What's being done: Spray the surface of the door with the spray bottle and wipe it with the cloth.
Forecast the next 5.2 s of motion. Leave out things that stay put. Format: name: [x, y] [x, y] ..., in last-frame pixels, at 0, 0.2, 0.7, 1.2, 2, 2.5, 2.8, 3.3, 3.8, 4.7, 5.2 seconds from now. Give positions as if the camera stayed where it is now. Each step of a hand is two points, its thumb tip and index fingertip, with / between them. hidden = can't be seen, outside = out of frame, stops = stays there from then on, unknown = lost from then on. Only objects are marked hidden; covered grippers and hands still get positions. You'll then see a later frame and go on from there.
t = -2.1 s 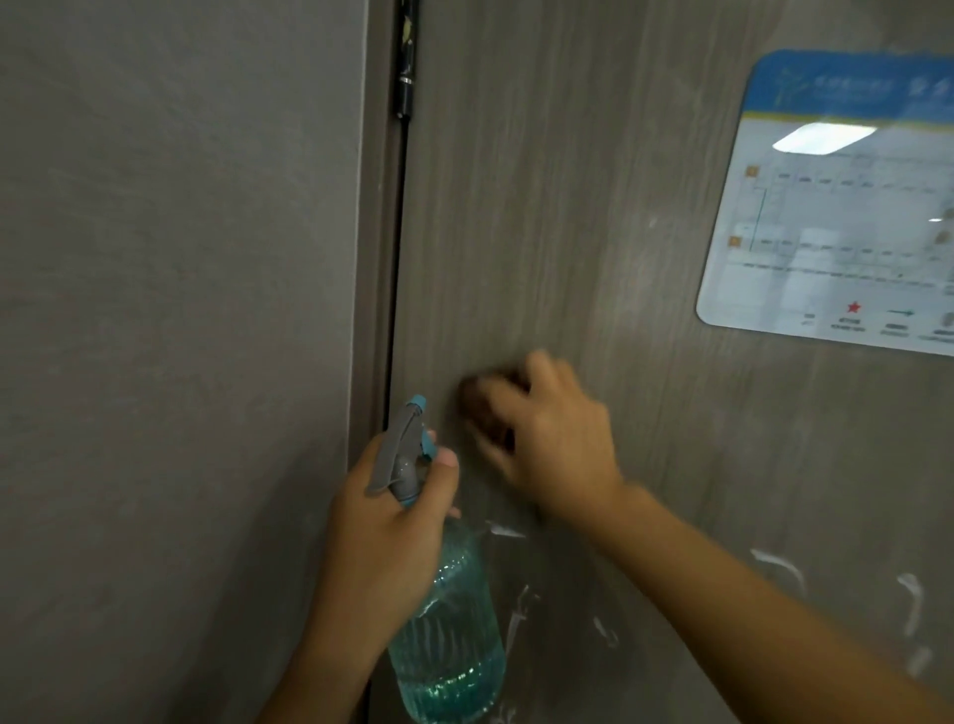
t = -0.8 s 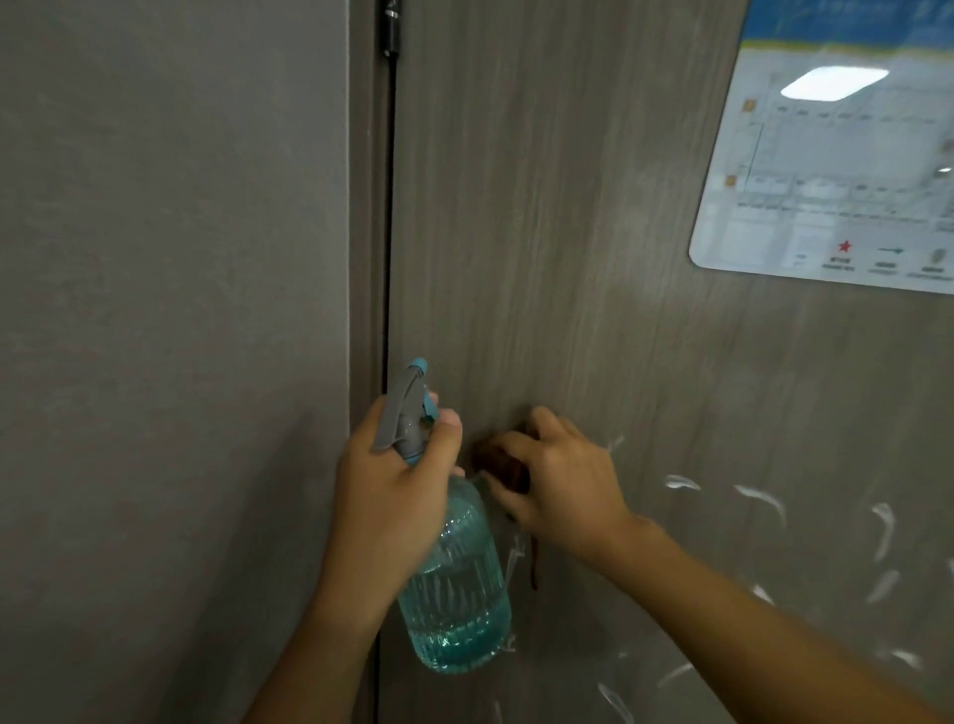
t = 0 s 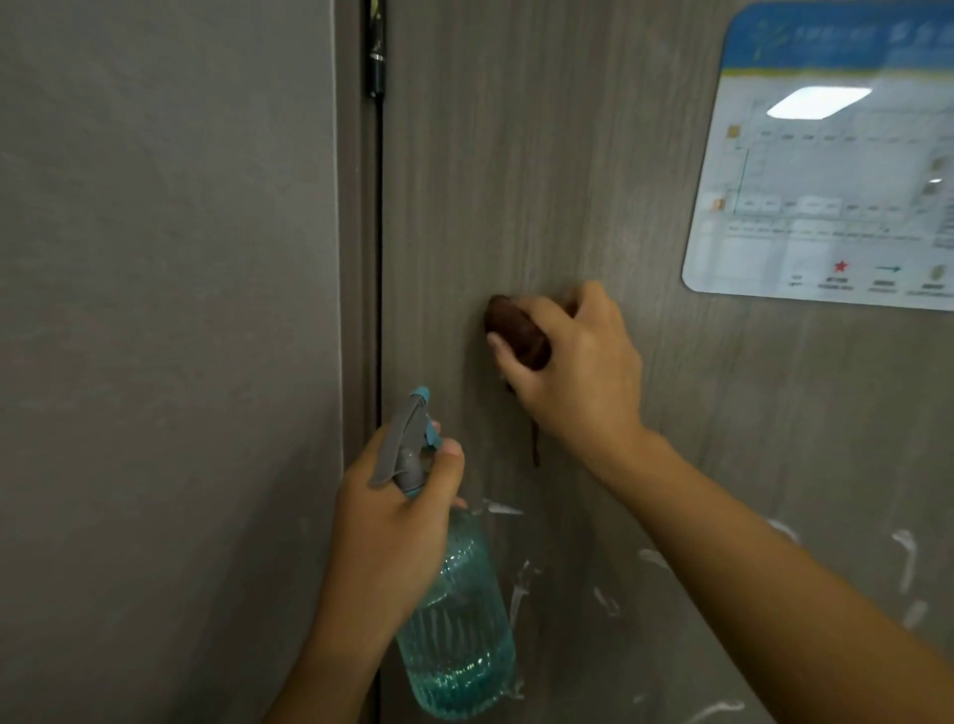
teal spray bottle: [455, 567] [455, 566] [504, 585] [593, 620] [494, 651] [458, 617] [502, 624] [592, 640] [668, 655] [919, 710] outside
dark brown cloth: [520, 336] [480, 454] [641, 437] [729, 483] [629, 495] [490, 495] [611, 523] [606, 524] [791, 510] outside outside
left hand: [450, 439]/[449, 428] [447, 438]/[444, 427] [496, 458]/[509, 457] [597, 488]/[601, 485] [483, 522]/[481, 510] [450, 490]/[449, 483] [496, 497]/[500, 495] [580, 514]/[583, 509] [653, 529]/[665, 532] [893, 568]/[919, 565] outside
right hand: [492, 338]/[512, 312] [458, 476]/[473, 438] [614, 423]/[619, 411] [696, 466]/[706, 454] [615, 488]/[635, 469] [471, 516]/[489, 487] [587, 516]/[597, 489] [580, 533]/[593, 501] [764, 496]/[775, 469] outside outside

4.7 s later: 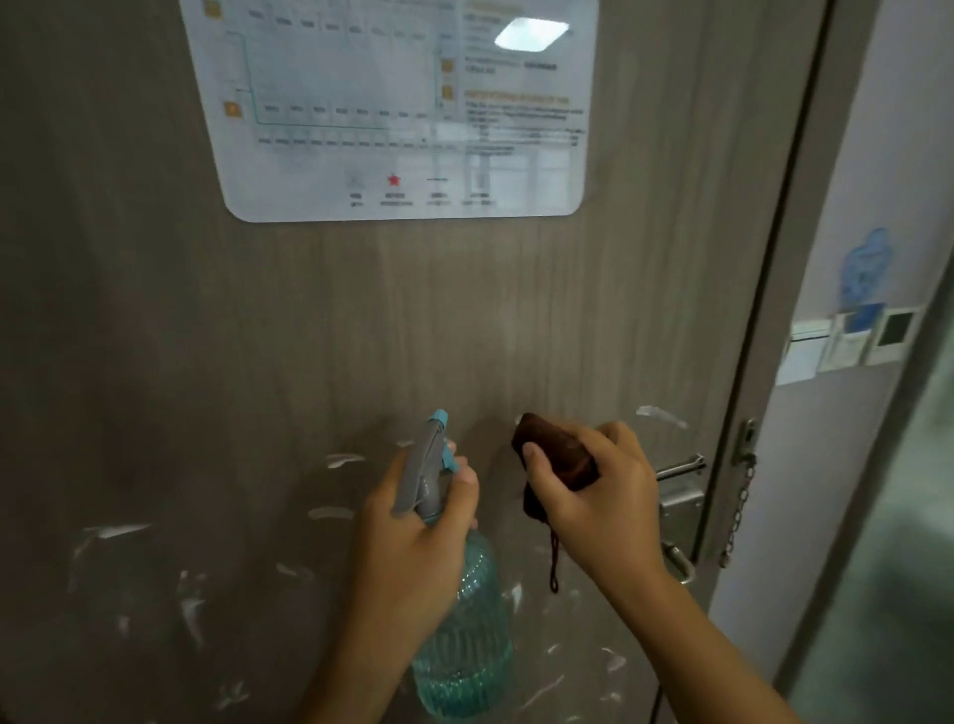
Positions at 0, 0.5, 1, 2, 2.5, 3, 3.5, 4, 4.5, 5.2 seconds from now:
teal spray bottle: [467, 582] [653, 578] [711, 556] [680, 506] [660, 525] [637, 549] [639, 550] [629, 561] [627, 605] [589, 578]
dark brown cloth: [558, 458] [722, 469] [782, 441] [721, 418] [695, 405] [652, 404] [614, 411] [582, 432] [671, 446] [631, 439]
left hand: [464, 463]/[470, 456] [655, 480]/[655, 493] [694, 468]/[702, 472] [656, 429]/[662, 430] [633, 445]/[646, 441] [602, 464]/[621, 460] [606, 457]/[612, 454] [597, 463]/[600, 460] [603, 508]/[609, 517] [563, 491]/[570, 482]
right hand: [532, 450]/[543, 429] [701, 459]/[708, 443] [764, 430]/[764, 418] [704, 422]/[733, 395] [677, 403]/[701, 371] [637, 407]/[655, 375] [599, 423]/[599, 390] [573, 448]/[566, 421] [661, 444]/[674, 414] [615, 443]/[633, 409]

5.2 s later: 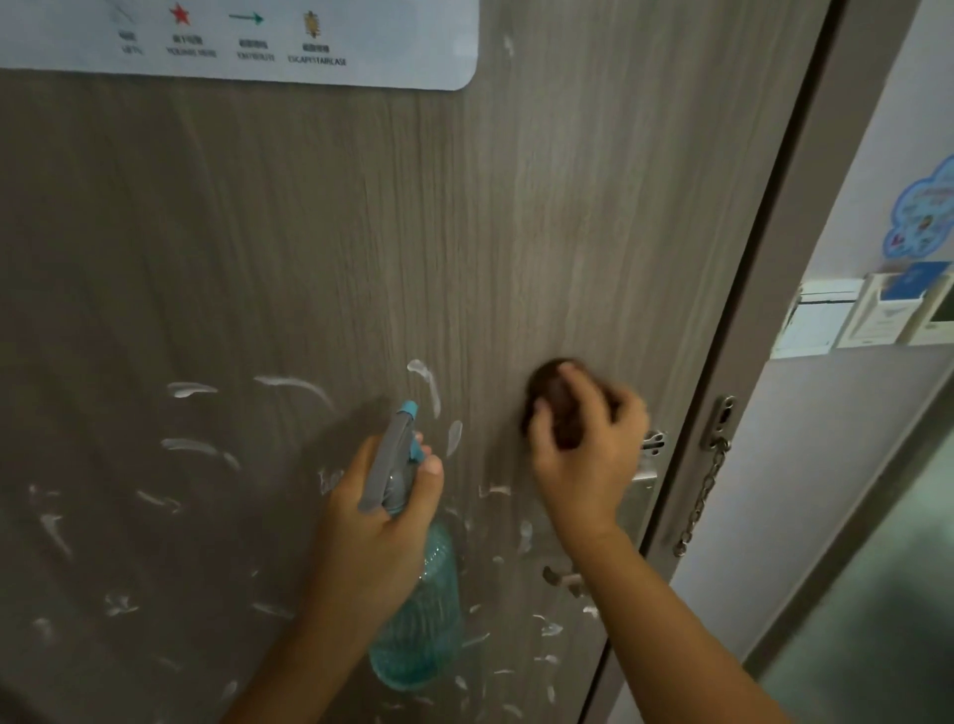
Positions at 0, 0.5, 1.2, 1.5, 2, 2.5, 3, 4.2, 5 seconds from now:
teal spray bottle: [429, 561] [416, 559] [365, 560] [354, 562] [346, 573] [328, 572] [254, 568] [130, 548] [277, 566]
dark brown cloth: [559, 403] [538, 383] [438, 321] [447, 464] [446, 463] [439, 413] [408, 366] [369, 361] [340, 454]
left hand: [430, 455]/[433, 446] [420, 449]/[420, 445] [365, 452]/[361, 435] [355, 452]/[357, 439] [347, 461]/[349, 446] [330, 458]/[331, 446] [247, 448]/[247, 447] [143, 430]/[147, 423] [285, 440]/[280, 402]
right hand: [541, 405]/[566, 367] [520, 385]/[539, 345] [418, 330]/[428, 289] [429, 482]/[431, 442] [430, 472]/[436, 431] [421, 417]/[438, 382] [383, 370]/[411, 332] [345, 366]/[375, 329] [368, 461]/[385, 381]

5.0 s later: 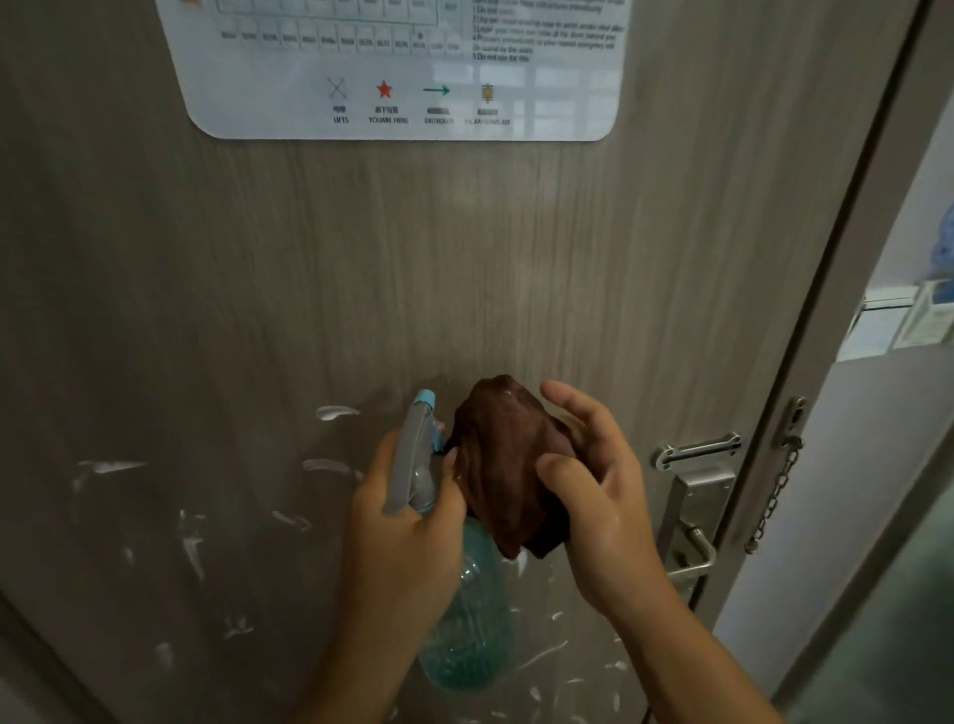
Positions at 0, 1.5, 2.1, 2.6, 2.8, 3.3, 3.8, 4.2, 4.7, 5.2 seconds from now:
teal spray bottle: [468, 567] [515, 567] [509, 563] [555, 591] [548, 581] [576, 585] [573, 565] [573, 560] [522, 556] [475, 552]
dark brown cloth: [508, 463] [563, 442] [578, 438] [607, 458] [599, 456] [602, 464] [612, 456] [596, 439] [698, 345] [564, 365]
left hand: [454, 454]/[449, 418] [511, 467]/[513, 437] [506, 471]/[517, 438] [563, 494]/[569, 455] [545, 479]/[547, 450] [570, 499]/[575, 445] [563, 490]/[568, 430] [555, 484]/[565, 431] [518, 490]/[521, 432] [466, 487]/[469, 436]
right hand: [541, 468]/[538, 396] [635, 459]/[571, 373] [597, 390]/[607, 445] [637, 356]/[593, 401] [623, 373]/[569, 406] [626, 418]/[572, 439] [598, 441]/[667, 352] [588, 434]/[583, 387] [672, 358]/[726, 309] [557, 360]/[565, 325]

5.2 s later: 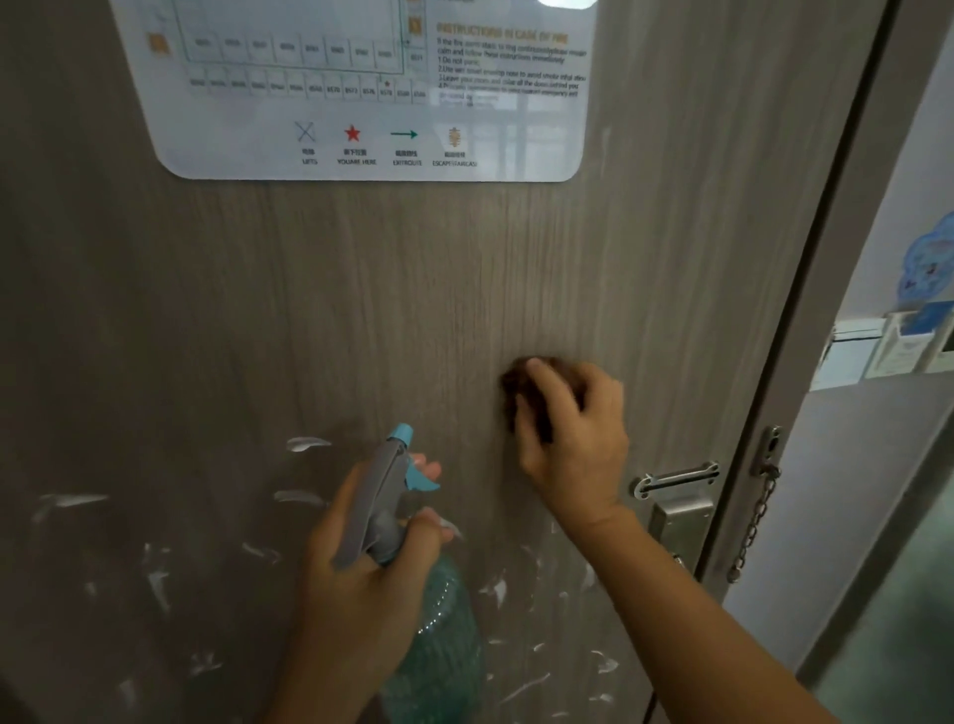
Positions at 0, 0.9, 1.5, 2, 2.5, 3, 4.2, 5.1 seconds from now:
teal spray bottle: [435, 594] [302, 628] [266, 652] [148, 662] [164, 651] [193, 652] outside outside
dark brown cloth: [537, 397] [394, 439] [377, 422] [357, 412] [340, 404] [347, 414] [128, 399] [55, 614]
left hand: [429, 526]/[434, 473] [302, 546]/[305, 489] [273, 552]/[262, 535] [169, 554]/[155, 524] [174, 545]/[175, 515] [203, 542]/[200, 514] [11, 621]/[7, 636] outside
right hand: [529, 392]/[537, 357] [367, 456]/[367, 411] [365, 424]/[382, 382] [339, 403]/[350, 365] [326, 398]/[333, 355] [332, 411]/[337, 371] [97, 390]/[116, 357] [45, 629]/[49, 587]

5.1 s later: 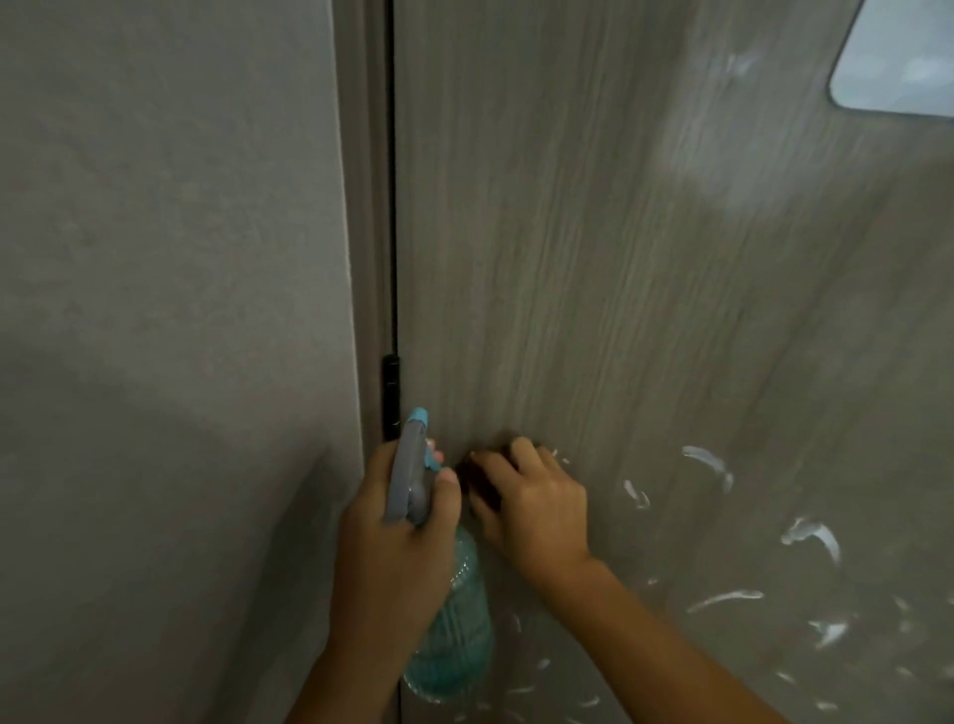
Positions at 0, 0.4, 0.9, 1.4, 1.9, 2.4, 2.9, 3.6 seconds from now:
teal spray bottle: [458, 570] [462, 569] [426, 591] [437, 593] [559, 602] [725, 623] [684, 638] [668, 631]
dark brown cloth: [480, 479] [499, 443] [446, 405] [539, 436] [651, 519] [908, 510] [775, 398] [697, 526]
left hand: [443, 472]/[443, 454] [449, 468]/[446, 451] [416, 486]/[418, 478] [423, 490]/[426, 482] [552, 500]/[557, 493] [717, 503]/[727, 513] [680, 520]/[682, 520] [675, 518]/[668, 505]
right hand: [471, 488]/[480, 457] [493, 460]/[503, 423] [446, 413]/[456, 383] [534, 427]/[544, 402] [636, 492]/[645, 470] [893, 467]/[909, 451] [767, 385]/[782, 359] [684, 512]/[693, 487]

